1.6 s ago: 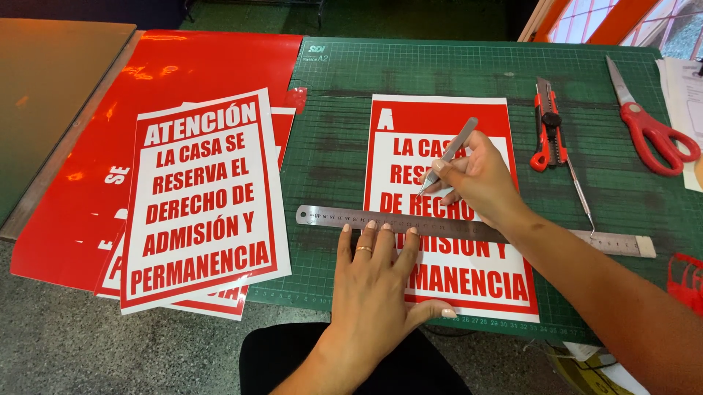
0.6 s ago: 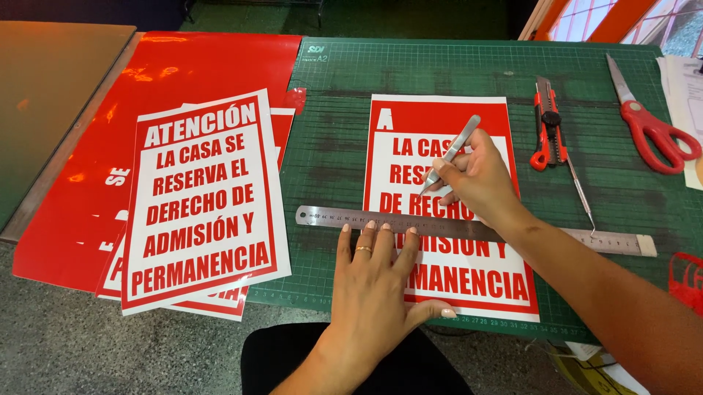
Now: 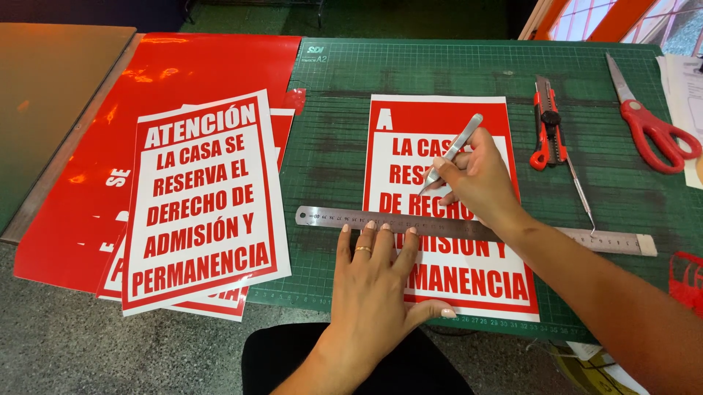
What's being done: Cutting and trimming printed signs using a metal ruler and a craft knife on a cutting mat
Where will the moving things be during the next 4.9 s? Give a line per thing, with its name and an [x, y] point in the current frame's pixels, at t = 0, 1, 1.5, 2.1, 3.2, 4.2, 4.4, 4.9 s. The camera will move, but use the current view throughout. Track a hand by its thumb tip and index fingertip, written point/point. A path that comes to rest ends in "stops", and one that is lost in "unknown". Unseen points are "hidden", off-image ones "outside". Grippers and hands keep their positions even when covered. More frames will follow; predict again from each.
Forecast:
metal tweezers: [453, 151] [430, 156] stops
right hand: [436, 160]/[455, 152] [415, 166]/[428, 151] [415, 166]/[429, 158] [421, 162]/[433, 155] stops

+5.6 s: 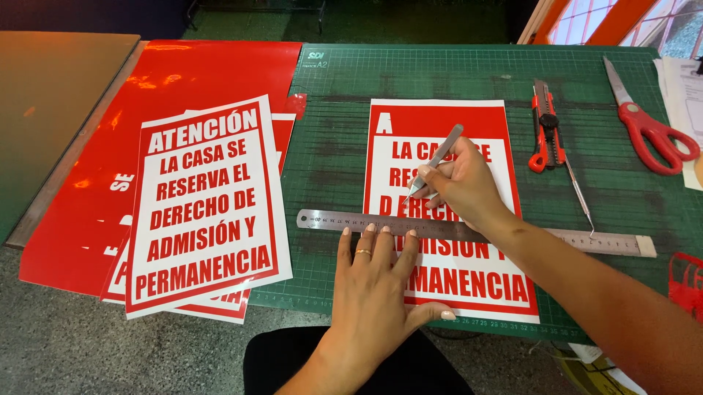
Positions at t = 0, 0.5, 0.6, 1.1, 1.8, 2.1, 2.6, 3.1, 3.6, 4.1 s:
metal ruler: [476, 233] [476, 233] [476, 233] [476, 233] [476, 233] [476, 233] [476, 233] [455, 237] [458, 238] [467, 236]
metal tweezers: [436, 160] [435, 158] [436, 158] [436, 158] [435, 157] [438, 156] [455, 144] [526, 199] [496, 216] [492, 207]
left hand: [457, 316]/[410, 233] [457, 316]/[410, 233] [458, 316]/[411, 233] [457, 317]/[411, 233] [457, 317]/[411, 233] [458, 316]/[411, 233] [458, 316]/[412, 233] [434, 292]/[409, 239] [417, 297]/[399, 247] [412, 286]/[400, 239]
right hand: [422, 168]/[436, 159] [421, 168]/[434, 158] [421, 168]/[434, 158] [420, 168]/[433, 159] [418, 169]/[434, 157] [422, 164]/[441, 156] [449, 142]/[452, 143] [505, 226]/[513, 217] [480, 254]/[485, 232] [484, 247]/[485, 222]

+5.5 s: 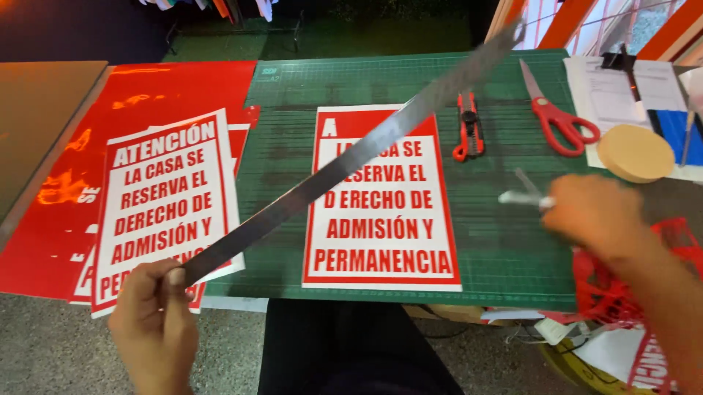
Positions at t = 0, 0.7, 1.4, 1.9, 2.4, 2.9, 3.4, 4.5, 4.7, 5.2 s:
metal ruler: [351, 160] [387, 235] [377, 222] [378, 216] stops
metal tweezers: [527, 200] [537, 216] [479, 272] [475, 262] stops
thin metal weeding pick: [529, 184] [579, 188] stops
left hand: [176, 273]/[178, 271] [255, 226]/[250, 233] [352, 291]/[329, 226] [355, 282]/[327, 218] [356, 274]/[326, 215] stops
right hand: [556, 219]/[561, 214] [512, 217]/[525, 230] [503, 273]/[473, 228] [496, 263]/[472, 220] stops

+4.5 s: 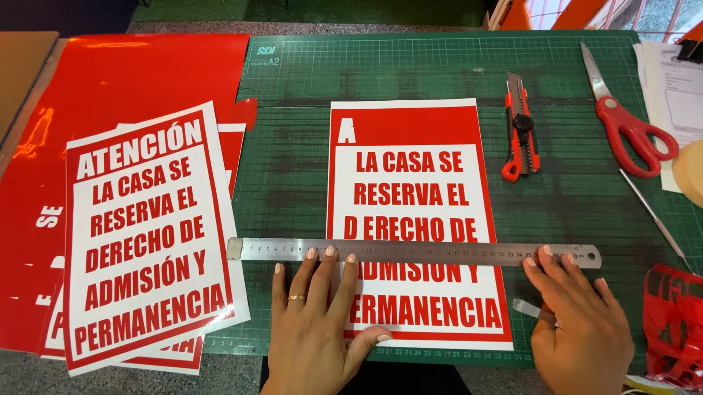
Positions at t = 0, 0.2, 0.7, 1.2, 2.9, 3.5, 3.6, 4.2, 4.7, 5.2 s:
metal ruler: [414, 252] [415, 253] [414, 252] [413, 253] [368, 278] [327, 216] [290, 233] [209, 287] [198, 272] [197, 255]
metal tweezers: [532, 311] [533, 310] [532, 309] [532, 311] hidden hidden [377, 194] [345, 270] [338, 255] [340, 249]
left hand: [392, 333]/[353, 260] [392, 332]/[353, 261] [392, 332]/[353, 260] [392, 333]/[353, 260] [374, 362]/[346, 284] outside [59, 366]/[47, 358] [115, 342]/[91, 324] [120, 337]/[92, 309] [136, 327]/[87, 292]

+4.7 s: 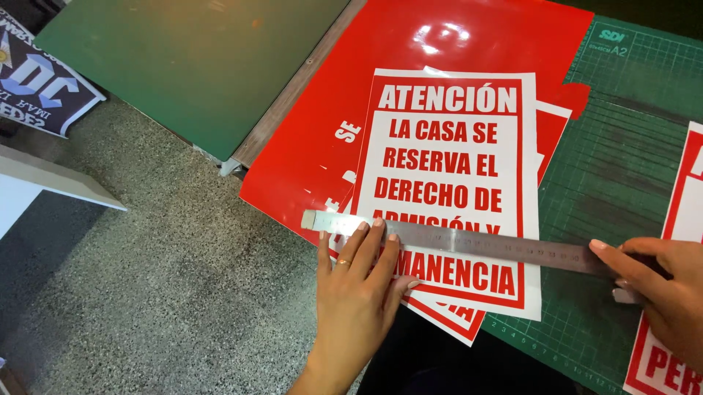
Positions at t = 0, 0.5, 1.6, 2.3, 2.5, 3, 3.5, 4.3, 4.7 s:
metal ruler: [472, 244] [471, 227] [479, 212] [473, 157] [474, 154] [478, 154] [475, 154] stops
metal tweezers: [628, 296] [624, 288] [620, 267] [586, 198] [580, 199] [581, 203] stops
left hand: [416, 277]/[397, 240] [432, 276]/[396, 222] [431, 264]/[398, 211] [430, 210]/[408, 156] [435, 210]/[411, 153] [434, 205]/[410, 151] [433, 201]/[408, 153] stops
right hand: [628, 268]/[598, 242] [629, 264]/[593, 238] [636, 250]/[580, 222] [595, 185]/[560, 168] [604, 182]/[561, 165] [614, 184]/[559, 165] [600, 182]/[558, 165] [605, 173]/[559, 163] [601, 170]/[559, 162]

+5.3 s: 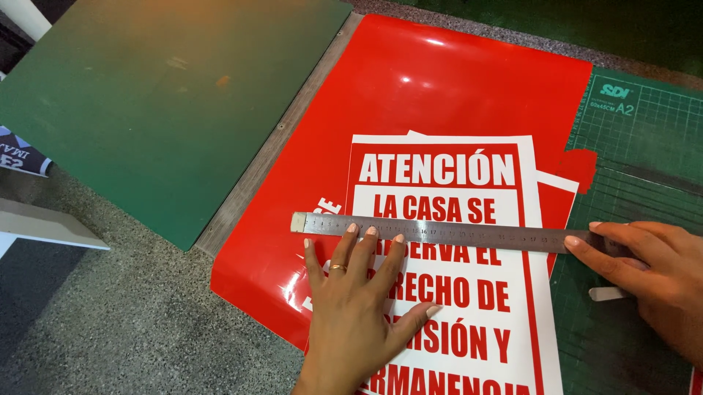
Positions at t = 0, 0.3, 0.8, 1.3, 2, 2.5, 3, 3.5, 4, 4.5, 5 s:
metal ruler: [472, 235] [473, 235] [473, 235] [502, 235] outside outside outside outside outside stops
metal tweezers: [607, 293] [607, 293] [608, 293] [602, 290] outside outside outside outside outside outside outside
left hand: [438, 308]/[399, 244] [439, 308]/[401, 243] [439, 308]/[402, 243] [437, 310]/[402, 234] outside outside outside outside outside outside outside
right hand: [623, 248]/[574, 239] [624, 247]/[575, 238] [623, 248]/[576, 239] [618, 266]/[582, 239] outside outside outside outside outside outside outside

